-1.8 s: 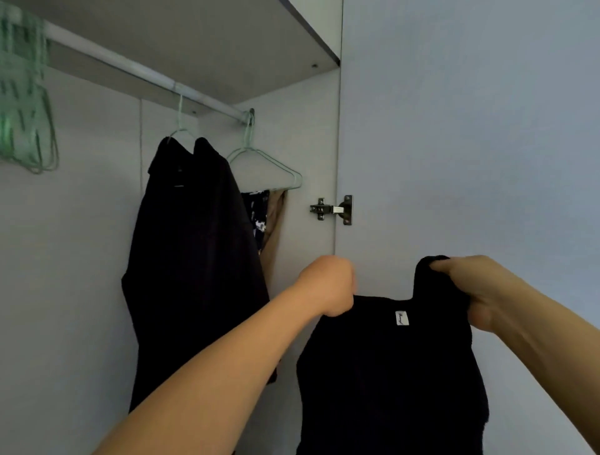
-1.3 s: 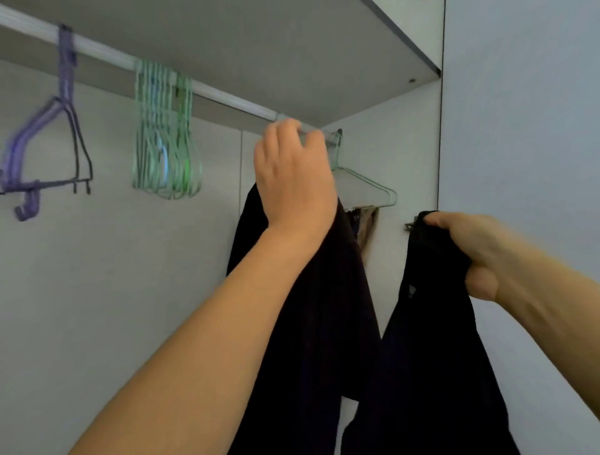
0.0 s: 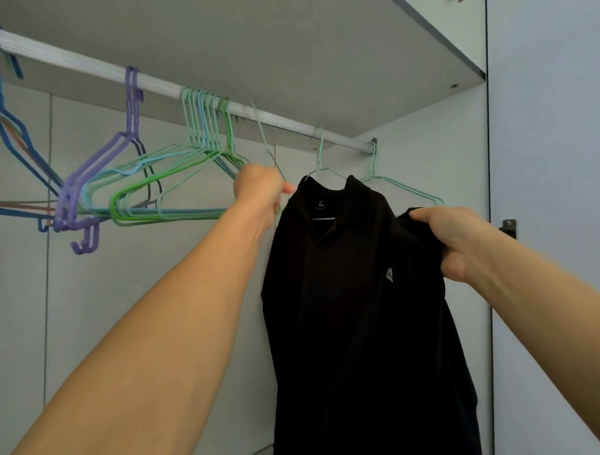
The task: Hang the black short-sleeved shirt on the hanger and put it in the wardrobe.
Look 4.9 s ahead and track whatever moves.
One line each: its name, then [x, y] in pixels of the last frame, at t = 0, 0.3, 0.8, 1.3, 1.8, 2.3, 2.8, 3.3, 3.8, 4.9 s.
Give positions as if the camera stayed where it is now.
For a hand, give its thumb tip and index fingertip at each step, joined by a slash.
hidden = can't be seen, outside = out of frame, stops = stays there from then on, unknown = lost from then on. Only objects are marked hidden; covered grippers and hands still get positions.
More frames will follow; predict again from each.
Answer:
black short-sleeved V-neck shirt: [427, 356] [441, 381] outside outside outside outside outside outside outside [322, 287]
mint green wire hanger: [272, 164] [317, 156] [394, 262] [589, 313] outside outside outside outside [595, 279] [295, 169]
left hand: [274, 183]/[284, 187] [335, 162]/[337, 162] [502, 289]/[505, 295] outside outside [505, 365]/[497, 348] outside [519, 276]/[519, 299] [470, 255]/[468, 241] [329, 190]/[311, 179]
right hand: [404, 221]/[397, 224] [429, 221]/[418, 228] [527, 261]/[509, 273] outside outside outside outside outside outside [343, 162]/[340, 158]

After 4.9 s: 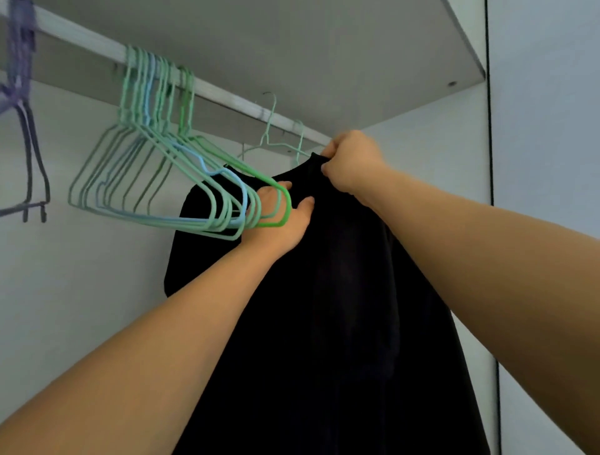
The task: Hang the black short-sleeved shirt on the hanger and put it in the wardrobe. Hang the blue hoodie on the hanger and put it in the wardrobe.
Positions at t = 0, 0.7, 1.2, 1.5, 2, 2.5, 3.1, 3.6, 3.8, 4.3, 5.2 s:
black short-sleeved V-neck shirt: [300, 328] [314, 381] outside hidden hidden hidden hidden hidden hidden hidden hidden
mint green wire hanger: [266, 164] [266, 189] hidden hidden hidden hidden hidden hidden hidden hidden hidden
left hand: [310, 195]/[286, 180] [339, 247]/[317, 228] outside unknown
right hand: [328, 159]/[323, 155] [359, 265]/[368, 254] outside unknown

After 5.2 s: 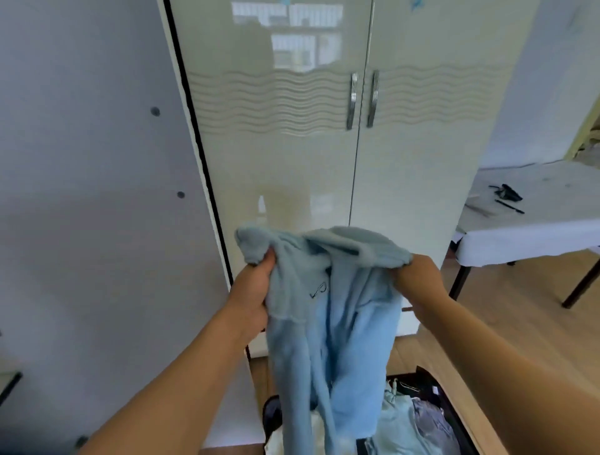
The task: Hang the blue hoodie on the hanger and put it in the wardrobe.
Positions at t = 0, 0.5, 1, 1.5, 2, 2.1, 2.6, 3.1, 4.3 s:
light blue fleece hoodie with cartoon dog: [330, 333] [297, 323] [259, 374] [255, 381] [308, 407] [301, 409] [315, 395] [284, 386] [252, 416]
left hand: [275, 243]/[294, 251] [213, 232]/[231, 169] [244, 194]/[252, 190] [253, 259]/[238, 247] [245, 271]/[252, 279] [283, 343]/[263, 321] [295, 297]/[293, 291] [270, 298]/[271, 288] [212, 293]/[224, 289]
right hand: [392, 270]/[387, 273] [391, 129]/[390, 122] [181, 156]/[216, 119] [339, 243]/[322, 227] [352, 246]/[352, 252] [337, 239]/[333, 251] [333, 253]/[319, 255] [300, 280]/[308, 248] [289, 256]/[301, 224]

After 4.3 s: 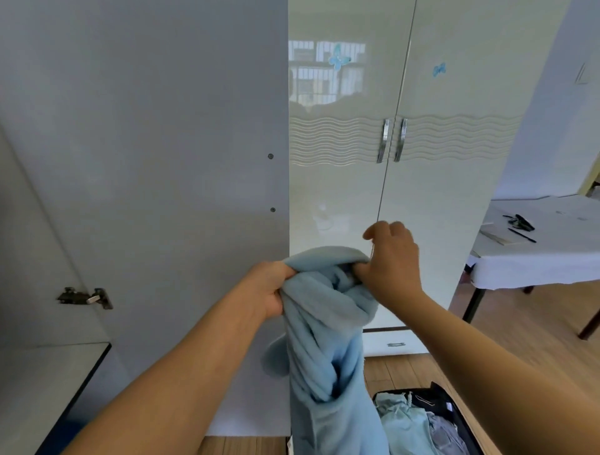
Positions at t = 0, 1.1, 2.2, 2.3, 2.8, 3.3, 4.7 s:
light blue fleece hoodie with cartoon dog: [328, 361] [299, 357] [328, 350] [329, 348] [316, 357] [334, 339] [324, 339]
left hand: [300, 279]/[308, 277] [330, 277]/[305, 236] [313, 251]/[314, 258] [312, 243]/[318, 247] [323, 243]/[337, 245] [359, 258]/[343, 242] [309, 227]/[320, 233]
right hand: [355, 257]/[363, 236] [318, 239]/[334, 261] [365, 217]/[355, 221] [380, 225]/[386, 222] [357, 260]/[349, 253] [371, 215]/[354, 232] [333, 224]/[371, 210]

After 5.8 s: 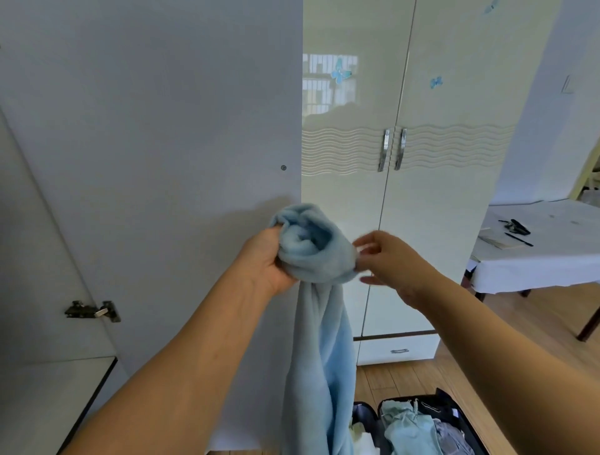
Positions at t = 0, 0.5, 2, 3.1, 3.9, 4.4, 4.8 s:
light blue fleece hoodie with cartoon dog: [321, 333] [336, 319] [392, 378] [366, 384] [364, 380] [345, 373] [335, 371]
left hand: [304, 223]/[315, 225] [324, 247]/[307, 223] [353, 297]/[354, 295] [332, 265]/[332, 272] [330, 286]/[322, 258] [317, 278]/[328, 276] [346, 310]/[318, 258]
right hand: [349, 262]/[348, 249] [354, 186]/[350, 189] [351, 293]/[343, 295] [360, 310]/[363, 303] [342, 278]/[325, 290] [358, 284]/[362, 239] [364, 271]/[350, 275]

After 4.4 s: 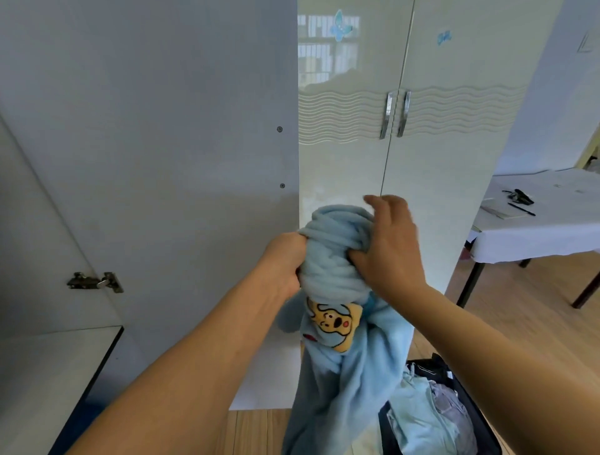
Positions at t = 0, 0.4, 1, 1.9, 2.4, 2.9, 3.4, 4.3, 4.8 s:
light blue fleece hoodie with cartoon dog: [344, 333] [334, 332] [317, 332] [315, 339] [325, 332] [307, 339] [302, 320] [320, 319] [302, 315]
left hand: [316, 243]/[327, 240] [345, 273]/[317, 224] [317, 237]/[320, 241] [335, 233]/[342, 251] [320, 244]/[324, 259] [313, 233]/[321, 241] [312, 209]/[311, 227] [303, 240]/[305, 233] [296, 230]/[304, 195]
right hand: [357, 248]/[362, 203] [364, 236]/[349, 240] [341, 252]/[344, 259] [345, 280]/[339, 272] [342, 229]/[342, 242] [335, 275]/[326, 262] [370, 210]/[366, 213] [371, 197]/[370, 207] [344, 223]/[366, 244]

